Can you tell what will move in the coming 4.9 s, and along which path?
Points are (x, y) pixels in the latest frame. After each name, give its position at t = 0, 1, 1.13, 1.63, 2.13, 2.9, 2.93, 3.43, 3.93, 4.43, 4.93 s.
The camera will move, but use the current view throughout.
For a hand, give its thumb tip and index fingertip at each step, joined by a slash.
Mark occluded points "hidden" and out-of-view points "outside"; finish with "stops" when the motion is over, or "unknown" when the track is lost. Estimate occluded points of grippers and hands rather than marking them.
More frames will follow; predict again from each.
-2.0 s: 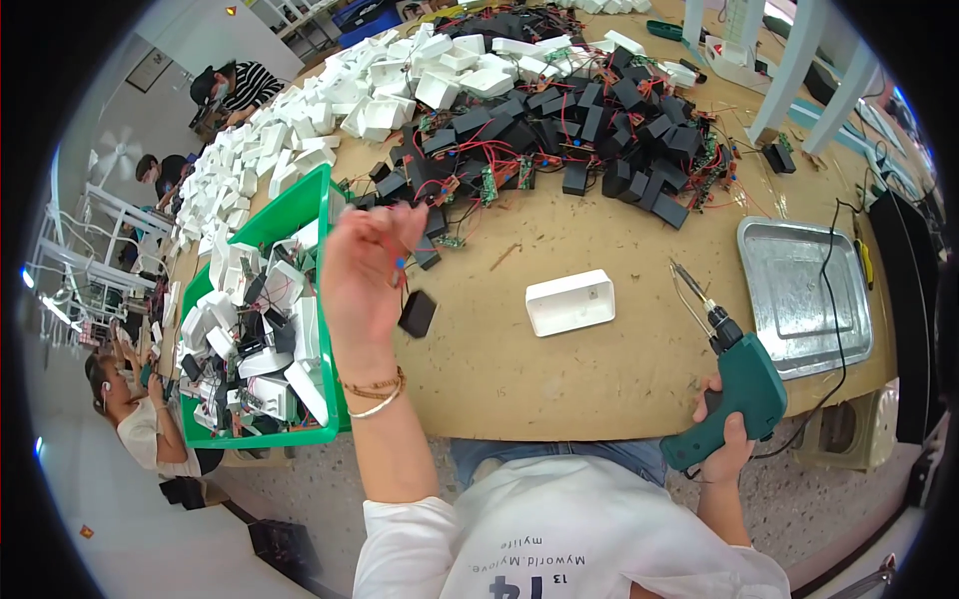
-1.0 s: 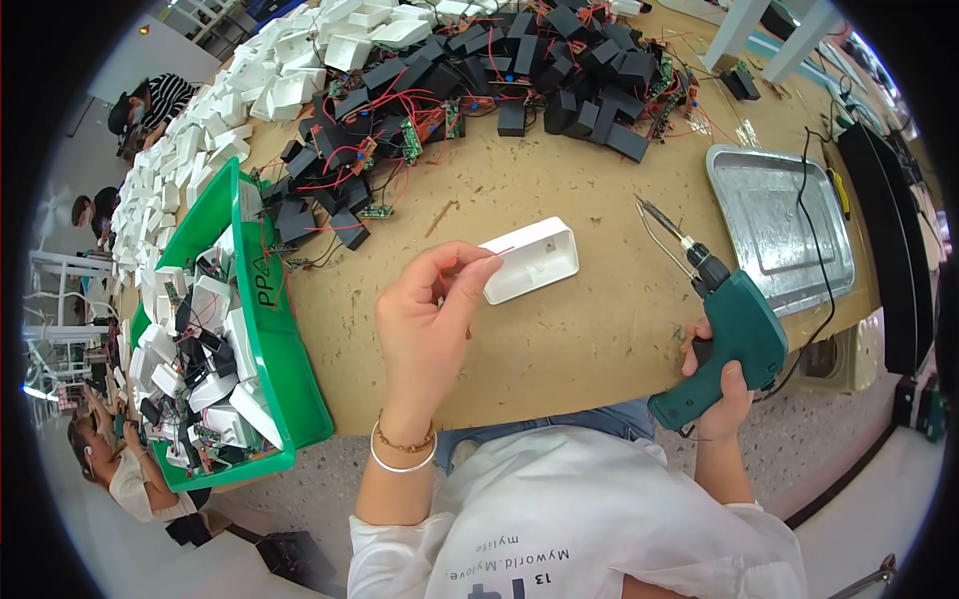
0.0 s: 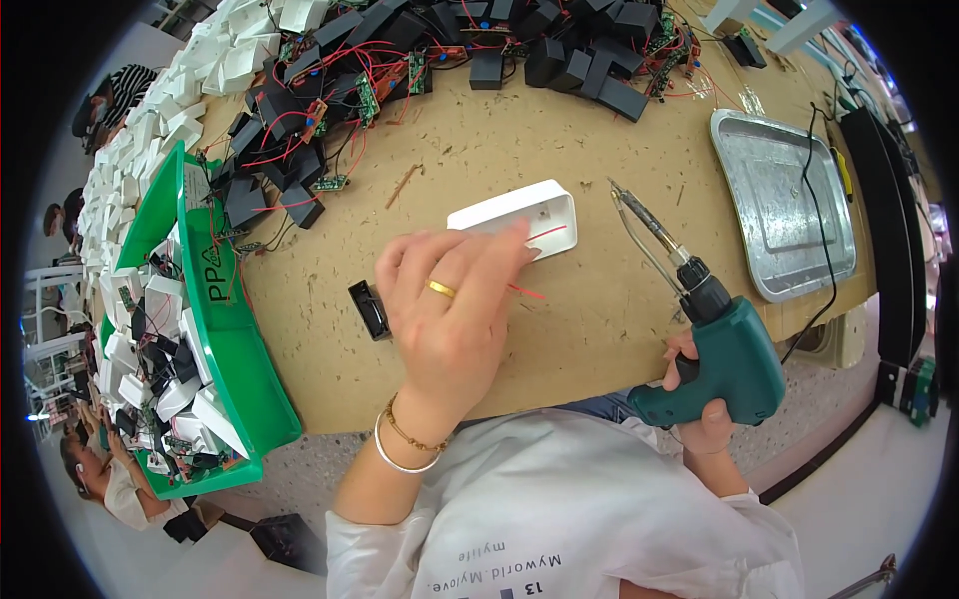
green soldering gun: (731, 356) (681, 370) (683, 368) (689, 365) (683, 352) (685, 347) (685, 347) (687, 348) (692, 354) (688, 355) (684, 355)
white plastic plug casing: (514, 223) (531, 219) (531, 217) (541, 216) (541, 216) (542, 216) (542, 216) (542, 216) (541, 216) (529, 211) (540, 211)
left hand: (510, 269)/(514, 254) (532, 255)/(519, 245) (531, 250)/(518, 241) (529, 240)/(526, 236) unknown
right hand: (715, 411)/(676, 344) (640, 418)/(653, 349) (640, 417)/(652, 348) (647, 408)/(645, 368) (645, 397)/(645, 363) (650, 391)/(649, 361) (651, 393)/(648, 358) (652, 401)/(648, 348) (660, 404)/(647, 345) (659, 404)/(645, 344) (651, 405)/(645, 343)

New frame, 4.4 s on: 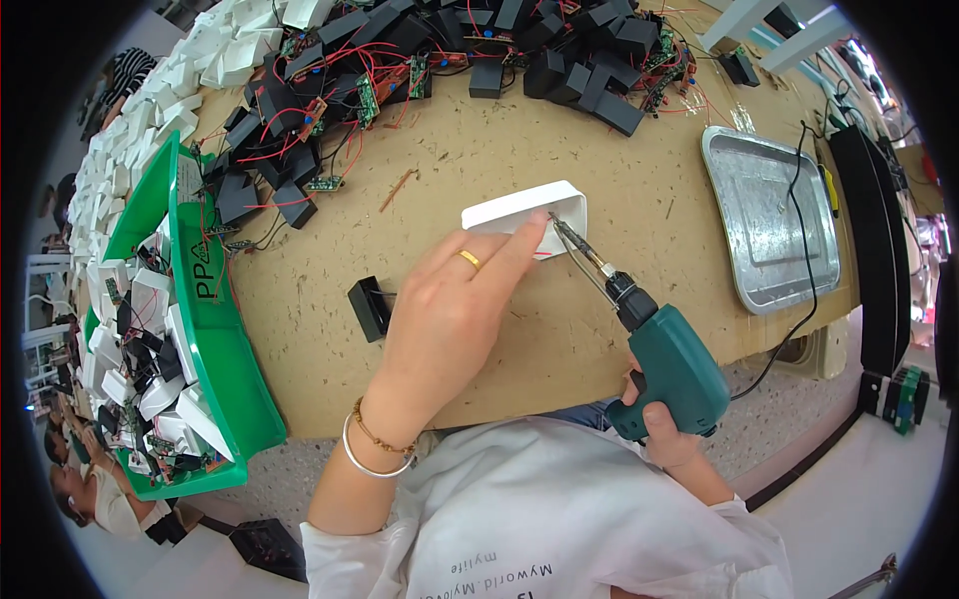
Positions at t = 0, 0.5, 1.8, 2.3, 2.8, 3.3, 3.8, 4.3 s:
green soldering gun: (674, 364) (669, 363) (670, 358) (670, 358) (672, 357) (692, 382) (692, 359) (693, 343)
white plastic plug casing: (524, 219) (535, 219) (547, 225) (547, 225) (548, 224) (548, 223) (500, 224) (89, 369)
left hand: (523, 275)/(540, 242) (536, 233)/(519, 228) (542, 236)/(534, 229) (540, 234)/(531, 227) unknown
right hand: (646, 411)/(631, 352) (637, 412)/(631, 352) (634, 406)/(631, 346) (635, 402)/(630, 362) (637, 405)/(629, 354) (655, 432)/(638, 366) (672, 413)/(644, 356) (673, 386)/(654, 330)

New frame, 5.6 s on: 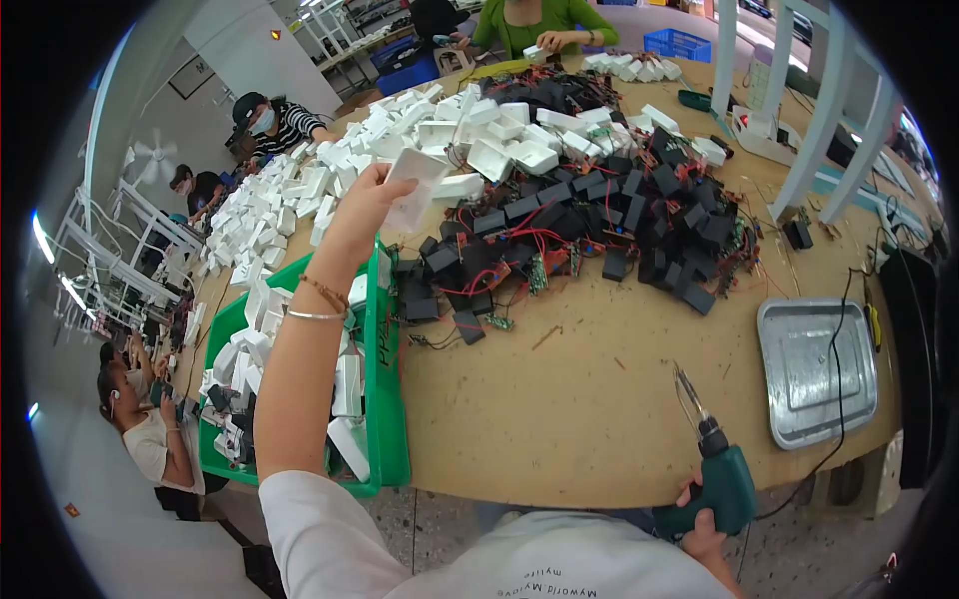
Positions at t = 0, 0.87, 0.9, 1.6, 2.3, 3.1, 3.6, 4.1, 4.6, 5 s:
green soldering gun: (724, 484) (737, 480) (735, 478) (732, 479) (736, 480) (740, 476) (740, 478) (740, 475) (760, 452) (745, 455)
white plastic plug casing: (412, 189) (605, 372) (603, 371) (591, 343) stops
black capacitor with wired circuit board: hidden hidden hidden (541, 197) (391, 313) (430, 390) (454, 432) (472, 426) (549, 458) (633, 486)
black capacitor with wired circuit board: hidden hidden hidden hidden (475, 324) (446, 422) stops
left hand: (418, 181)/(409, 166) (575, 372)/(598, 343) (577, 371)/(596, 343) (539, 202)/(523, 189) (385, 308)/(382, 295) (502, 414)/(508, 391) (455, 392)/(461, 383) (487, 424)/(476, 419) (545, 460)/(544, 458) (636, 494)/(635, 487)
right hand: (700, 511)/(693, 475) (717, 512)/(705, 468) (717, 511)/(705, 468) (709, 508)/(700, 467) (710, 508)/(708, 462) (723, 505)/(710, 464) (721, 508)/(710, 466) (719, 507)/(709, 463) (730, 504)/(714, 437) (655, 485)/(687, 432)

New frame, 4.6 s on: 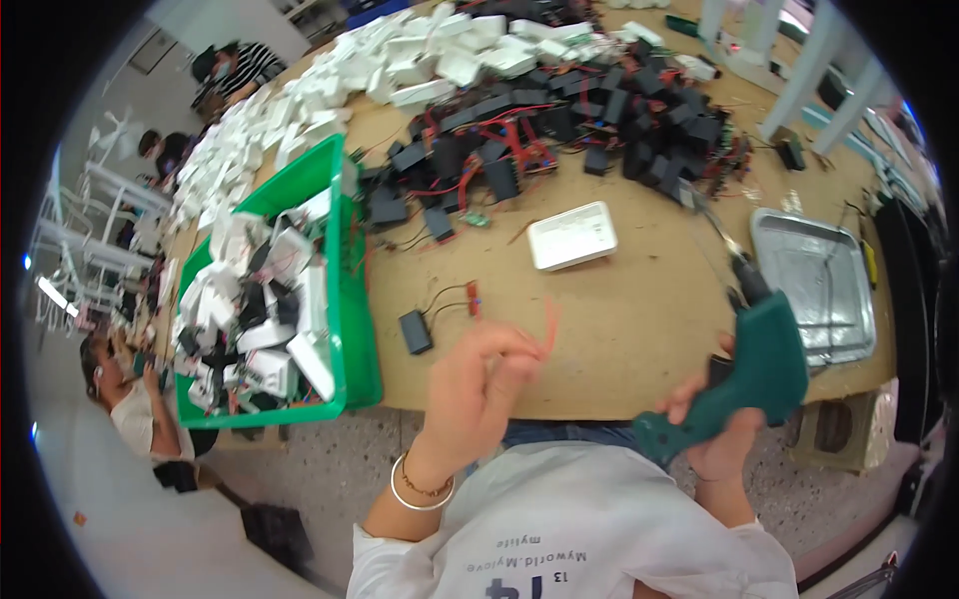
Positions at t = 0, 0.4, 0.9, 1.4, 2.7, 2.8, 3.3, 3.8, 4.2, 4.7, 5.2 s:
green soldering gun: (766, 356) (751, 357) (732, 325) (736, 323) (759, 370) (765, 384) (762, 404) (737, 401) (727, 394) stops
white plastic plug casing: (571, 237) (571, 237) (571, 237) (571, 237) (619, 268) (620, 272) (627, 271) stops
black capacitor with wired circuit board: (528, 360) (627, 388) (601, 396) (573, 387) (486, 315) (490, 310) (505, 322) stops
left hand: (523, 355)/(522, 354) (631, 400)/(629, 390) (599, 361)/(590, 352) (612, 408)/(577, 383) (594, 295)/(585, 283) (598, 294)/(591, 284) (620, 295)/(612, 286) (614, 298)/(610, 289) stops
right hand: (737, 413)/(712, 340) (651, 389)/(683, 328) (672, 373)/(694, 318) (656, 383)/(686, 317) (685, 394)/(716, 351) (692, 409)/(720, 364) (731, 436)/(718, 392) (706, 433)/(701, 389) (692, 428)/(700, 388) (689, 423)/(700, 392) (692, 424)/(700, 382)

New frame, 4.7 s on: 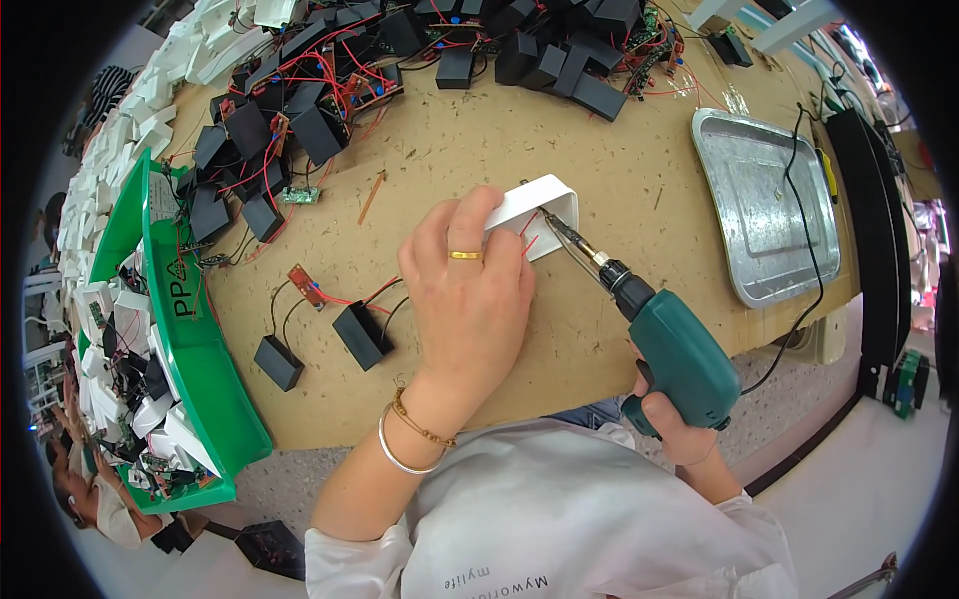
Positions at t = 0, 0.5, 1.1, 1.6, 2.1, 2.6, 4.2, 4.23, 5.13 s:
white plastic plug casing: (529, 219) (531, 219) (533, 220) (533, 220) (529, 218) (509, 224) (540, 210) stops
left hand: (509, 260)/(505, 247) (510, 257)/(505, 248) (512, 257)/(506, 249) (511, 256)/(504, 252) (510, 255)/(504, 246) (478, 302)/(481, 284) (531, 224)/(525, 216) stops
right hand: (639, 401)/(648, 354) (644, 405)/(646, 339) (644, 400)/(642, 360) (656, 407)/(648, 352) (657, 410)/(649, 354) (652, 417)/(646, 350) (654, 406)/(644, 344) (654, 405)/(644, 344) (650, 400)/(642, 332)

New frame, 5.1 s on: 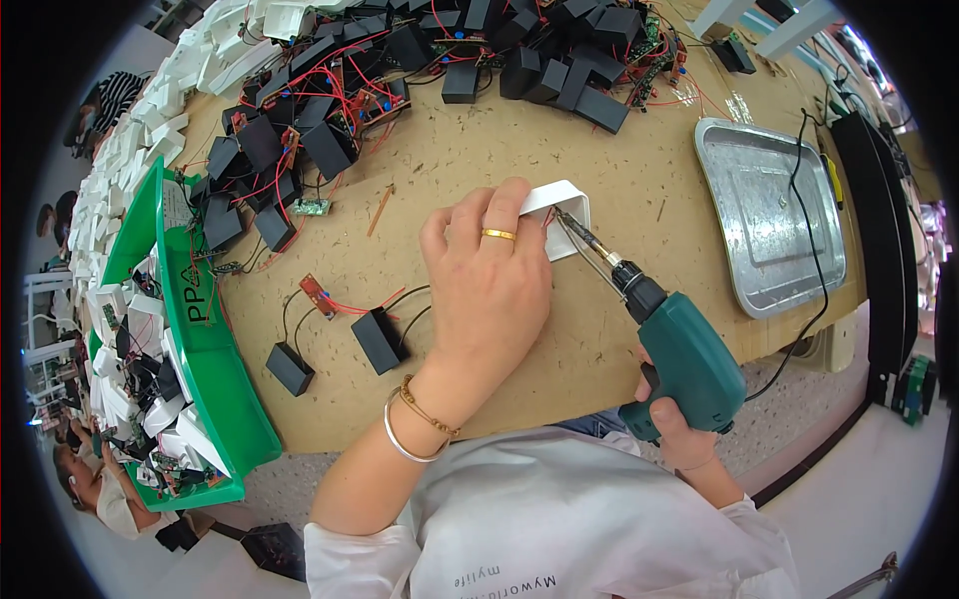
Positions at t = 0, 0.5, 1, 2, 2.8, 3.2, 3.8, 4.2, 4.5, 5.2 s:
green soldering gun: (688, 356) (692, 350) (693, 349) (728, 368) (723, 341) stops
white plastic plug casing: (545, 222) (547, 223) (548, 221) (550, 221) (84, 391) (100, 409) stops
white plastic plug casing: hidden hidden hidden hidden hidden hidden (328, 116) (522, 261) (508, 267) (535, 256)
black capacitor with wired circuit board: (289, 368) (289, 368) (289, 368) (289, 368) (289, 368) (289, 368) (289, 368) (289, 368) (320, 380) (412, 410)
left hand: (535, 237)/(528, 224) (536, 237)/(527, 225) (538, 237)/(528, 223) (541, 243)/(534, 228) (89, 391)/(65, 401) (218, 72)/(201, 76) (342, 189)/(293, 116) (536, 317)/(487, 240) (366, 316)/(357, 283) (517, 294)/(513, 280)
right hand: (651, 410)/(645, 343) (660, 406)/(648, 339) (656, 400)/(646, 355) (707, 422)/(673, 360) (713, 381)/(684, 325) (706, 383)/(683, 328) (713, 389)/(684, 325) (721, 392)/(690, 326) (717, 396)/(685, 329) (717, 397)/(681, 328)

